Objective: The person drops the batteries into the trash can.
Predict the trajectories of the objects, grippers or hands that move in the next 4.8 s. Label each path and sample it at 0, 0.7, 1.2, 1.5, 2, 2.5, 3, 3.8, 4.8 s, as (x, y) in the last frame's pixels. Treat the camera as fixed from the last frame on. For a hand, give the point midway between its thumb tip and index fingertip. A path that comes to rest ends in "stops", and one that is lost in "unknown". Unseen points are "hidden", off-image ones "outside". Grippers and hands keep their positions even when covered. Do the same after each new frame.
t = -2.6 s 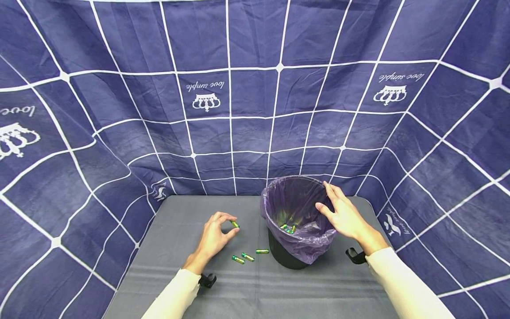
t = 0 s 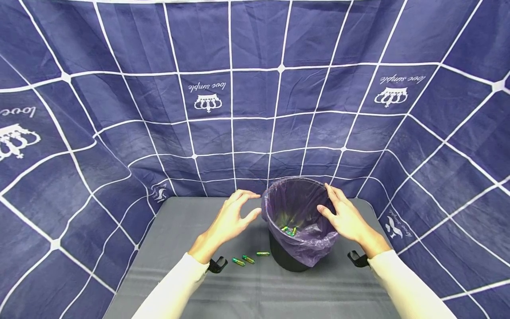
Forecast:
green and yellow battery: (239, 261) (239, 261) (239, 261) (239, 261) (239, 261) (239, 261) (238, 261) (236, 257) (240, 227)
left hand: (257, 206) (238, 229) (238, 247) (236, 257) (237, 266) (238, 267) (238, 268) (237, 264) (239, 232)

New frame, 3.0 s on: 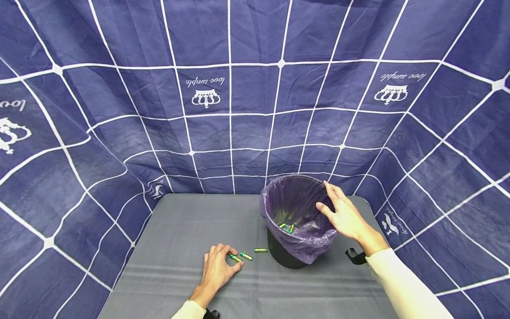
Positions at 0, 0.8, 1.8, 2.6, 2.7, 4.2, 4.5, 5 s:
green and yellow battery: (236, 259) (234, 255) (238, 225) (247, 194) (250, 189) (291, 171) (288, 213) hidden
left hand: (236, 266) (234, 262) (238, 229) (247, 196) (249, 192) (293, 176) (295, 179) (285, 182)

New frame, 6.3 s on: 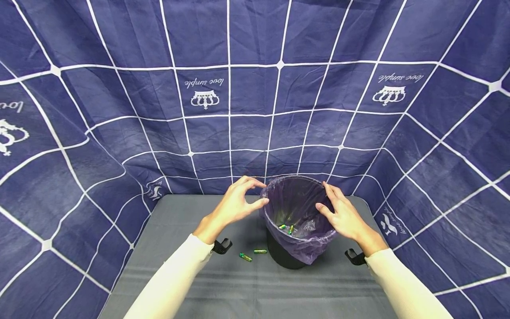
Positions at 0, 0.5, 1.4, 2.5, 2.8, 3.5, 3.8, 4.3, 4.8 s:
green and yellow battery: (260, 251) (260, 251) (260, 251) (260, 251) (260, 251) (259, 250) (259, 250) (255, 241) (248, 227)
left hand: (264, 195) (255, 205) (252, 239) (258, 255) (259, 255) (258, 256) (258, 255) (253, 246) (246, 231)

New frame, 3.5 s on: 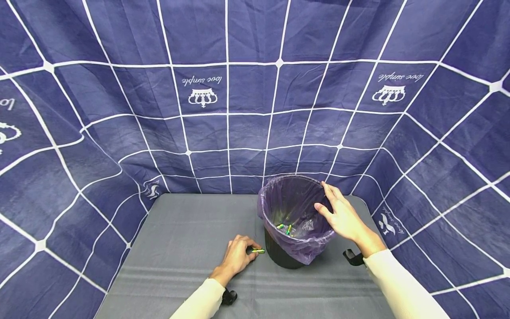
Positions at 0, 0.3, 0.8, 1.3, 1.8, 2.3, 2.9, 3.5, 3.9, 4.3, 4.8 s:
green and yellow battery: (257, 251) (257, 250) (253, 242) (246, 227) (245, 217) (245, 203) (254, 187) (271, 180) (283, 177) (293, 178) (292, 218)
left hand: (256, 256) (256, 255) (251, 246) (244, 231) (244, 221) (243, 206) (252, 188) (271, 182) (284, 180) (293, 179) (294, 181)

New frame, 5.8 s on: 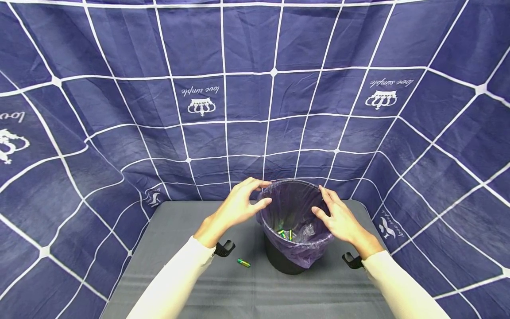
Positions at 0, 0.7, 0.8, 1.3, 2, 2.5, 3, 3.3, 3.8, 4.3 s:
left hand: (268, 194) (254, 206) (252, 208) (246, 226) (244, 255) (245, 266) stops

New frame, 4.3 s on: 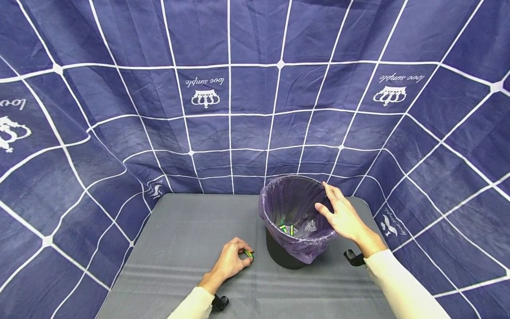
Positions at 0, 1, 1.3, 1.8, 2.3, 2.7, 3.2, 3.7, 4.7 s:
green and yellow battery: (248, 253) (250, 243) (251, 238) (250, 225) (253, 208) (255, 187) (274, 175) (286, 172) hidden
left hand: (249, 260) (250, 250) (250, 244) (248, 230) (250, 210) (253, 190) (272, 177) (285, 175) (280, 180)

